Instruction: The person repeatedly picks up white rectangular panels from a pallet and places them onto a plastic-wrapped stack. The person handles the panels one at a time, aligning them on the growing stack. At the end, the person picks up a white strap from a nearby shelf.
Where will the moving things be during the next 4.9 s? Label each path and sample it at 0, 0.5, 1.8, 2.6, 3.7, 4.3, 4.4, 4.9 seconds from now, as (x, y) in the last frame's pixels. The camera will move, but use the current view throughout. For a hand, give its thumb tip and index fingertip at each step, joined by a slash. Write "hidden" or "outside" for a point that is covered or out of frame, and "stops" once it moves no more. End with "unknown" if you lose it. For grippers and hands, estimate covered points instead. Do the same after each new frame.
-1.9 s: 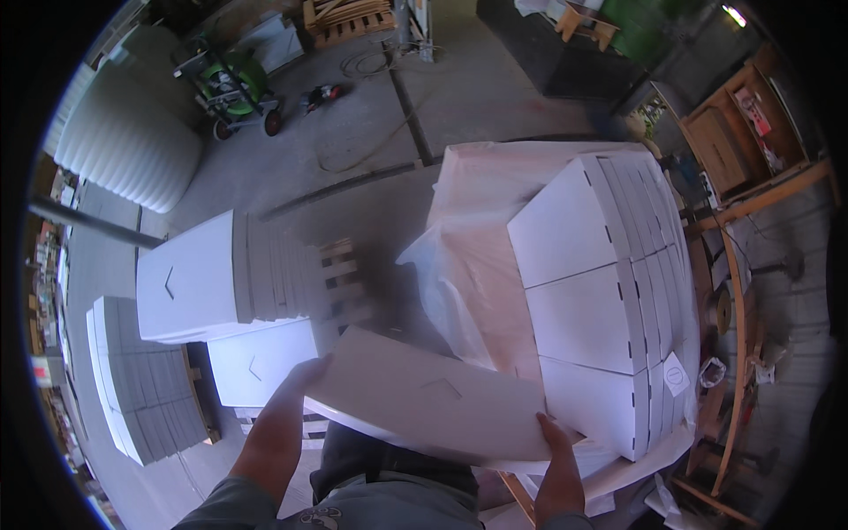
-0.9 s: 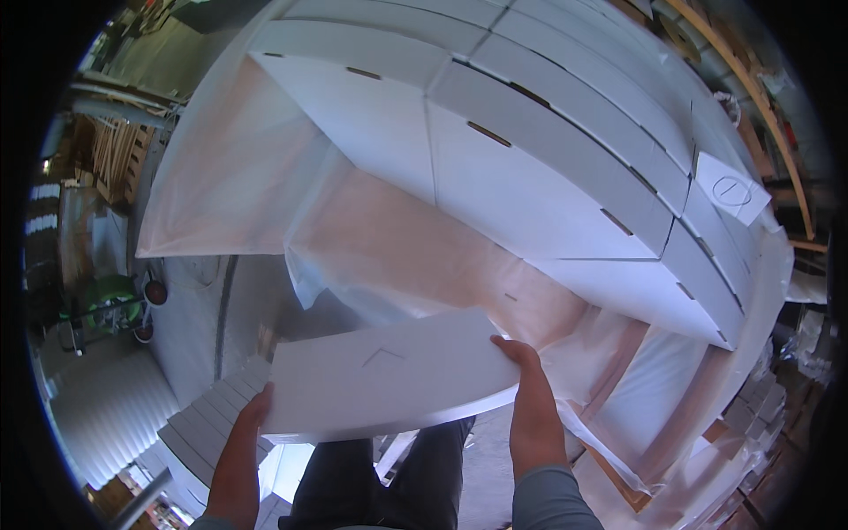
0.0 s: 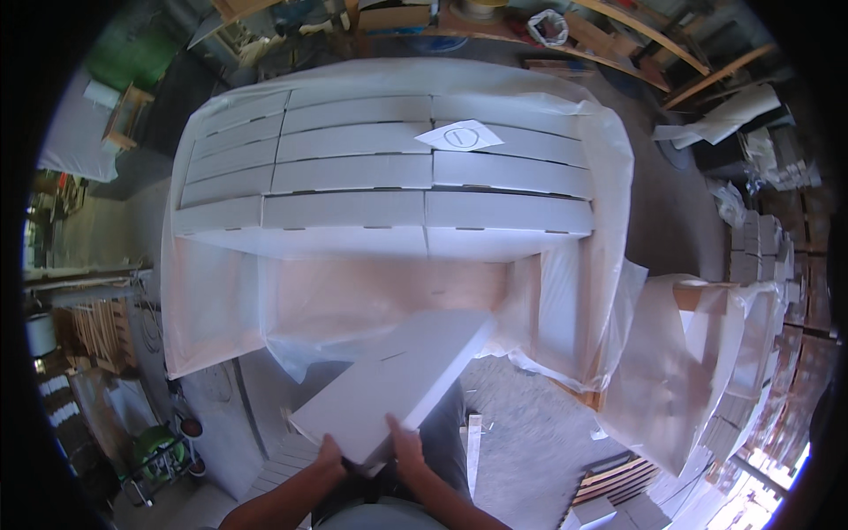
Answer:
flat white rectangular box: (391, 378) (432, 375) (476, 361) (474, 366) (472, 354) (473, 329) (478, 332) (484, 324)
left hand: (335, 426)/(362, 430) (393, 437)/(378, 414) (452, 414)/(440, 385) (413, 373)/(414, 382) (418, 361)/(433, 372) (423, 312)/(436, 325) (424, 316)/(436, 329) (430, 298)/(443, 310)
right hand: (391, 419)/(395, 426) (492, 371)/(482, 373) (514, 344)/(513, 347) (529, 360)/(528, 369) (518, 343)/(529, 356) (527, 316)/(537, 337) (531, 315)/(538, 338) (535, 299)/(544, 313)

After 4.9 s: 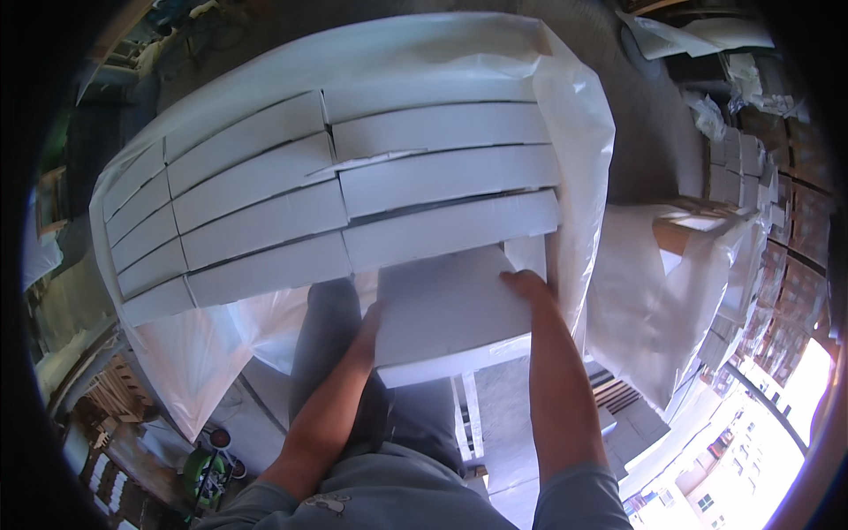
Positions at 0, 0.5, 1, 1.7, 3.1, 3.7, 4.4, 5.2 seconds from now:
flat white rectangular box: (450, 313) (446, 294) (450, 259) (430, 255) hidden hidden hidden hidden
left hand: (389, 301)/(405, 306) (375, 290)/(393, 289) (354, 273)/(364, 276) (396, 464)/(402, 462) (321, 500)/(323, 510) (324, 503)/(320, 510) (332, 504)/(330, 515) (335, 505)/(335, 514)
right hand: (500, 277)/(513, 284) (510, 292)/(540, 270) (502, 225)/(527, 206) (502, 205)/(525, 189) (281, 461)/(282, 448) (290, 464)/(292, 453) (230, 441)/(235, 430) (190, 413)/(196, 407)

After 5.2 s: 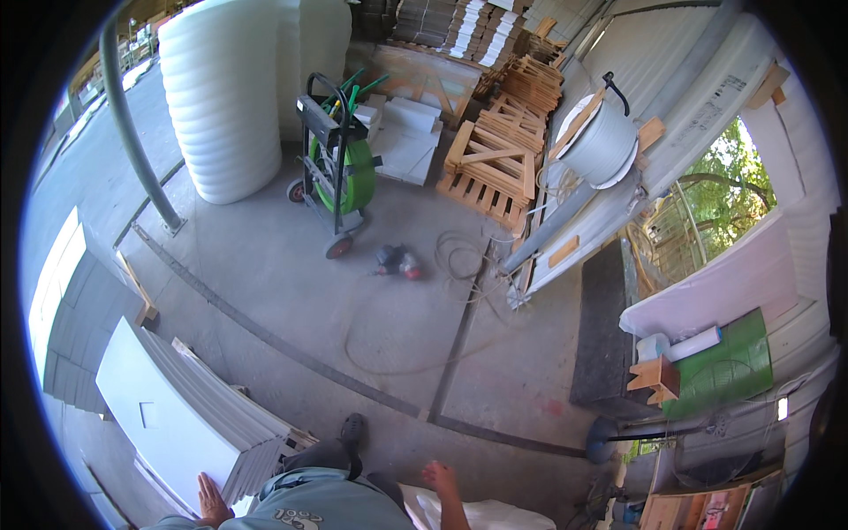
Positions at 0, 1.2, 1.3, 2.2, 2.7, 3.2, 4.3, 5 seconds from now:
white plastic strap: hidden (508, 238) (508, 238) (508, 238) (508, 238) (508, 184) (418, 302) (450, 317)
left hand: (231, 507)/(206, 475) (338, 398)/(335, 398) (340, 388)/(338, 389) (340, 299)/(342, 306) (371, 288)/(366, 297) (371, 276)/(366, 285) (393, 183)/(400, 187) (471, 202)/(473, 212)
right hand: (433, 462)/(429, 464) (496, 342)/(494, 349) (492, 330)/(489, 337) (547, 222)/(549, 226) (562, 195)/(565, 199) (541, 124)/(540, 125) (490, 218)/(484, 221) (476, 226)/(470, 229)

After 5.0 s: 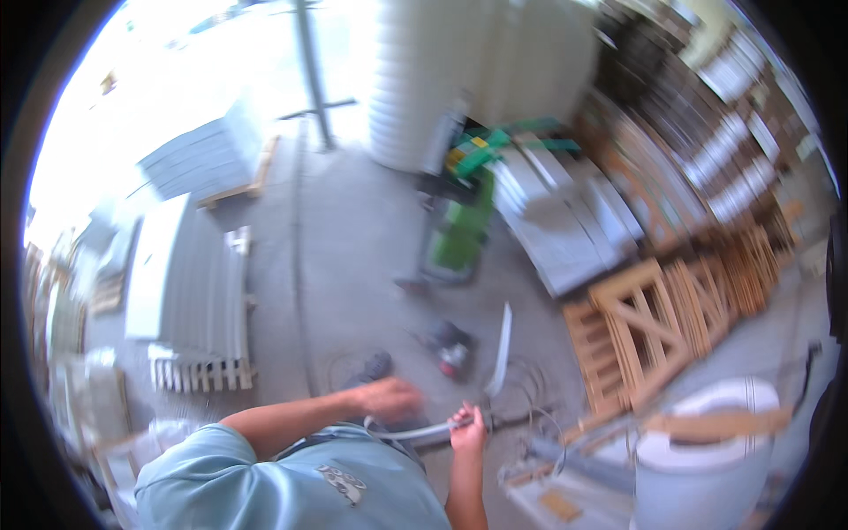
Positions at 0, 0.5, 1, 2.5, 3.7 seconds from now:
white plastic strap: (427, 431) (445, 378) (419, 366) (396, 378) (388, 383)
left hand: (423, 405)/(417, 415) (374, 406)/(364, 420) (315, 370)/(319, 381) (272, 345)/(270, 358) (280, 325)/(276, 337)
right hand: (479, 410)/(469, 406) (502, 382)/(508, 371) (494, 359)/(491, 349) (507, 386)/(497, 384) (508, 406)/(489, 411)

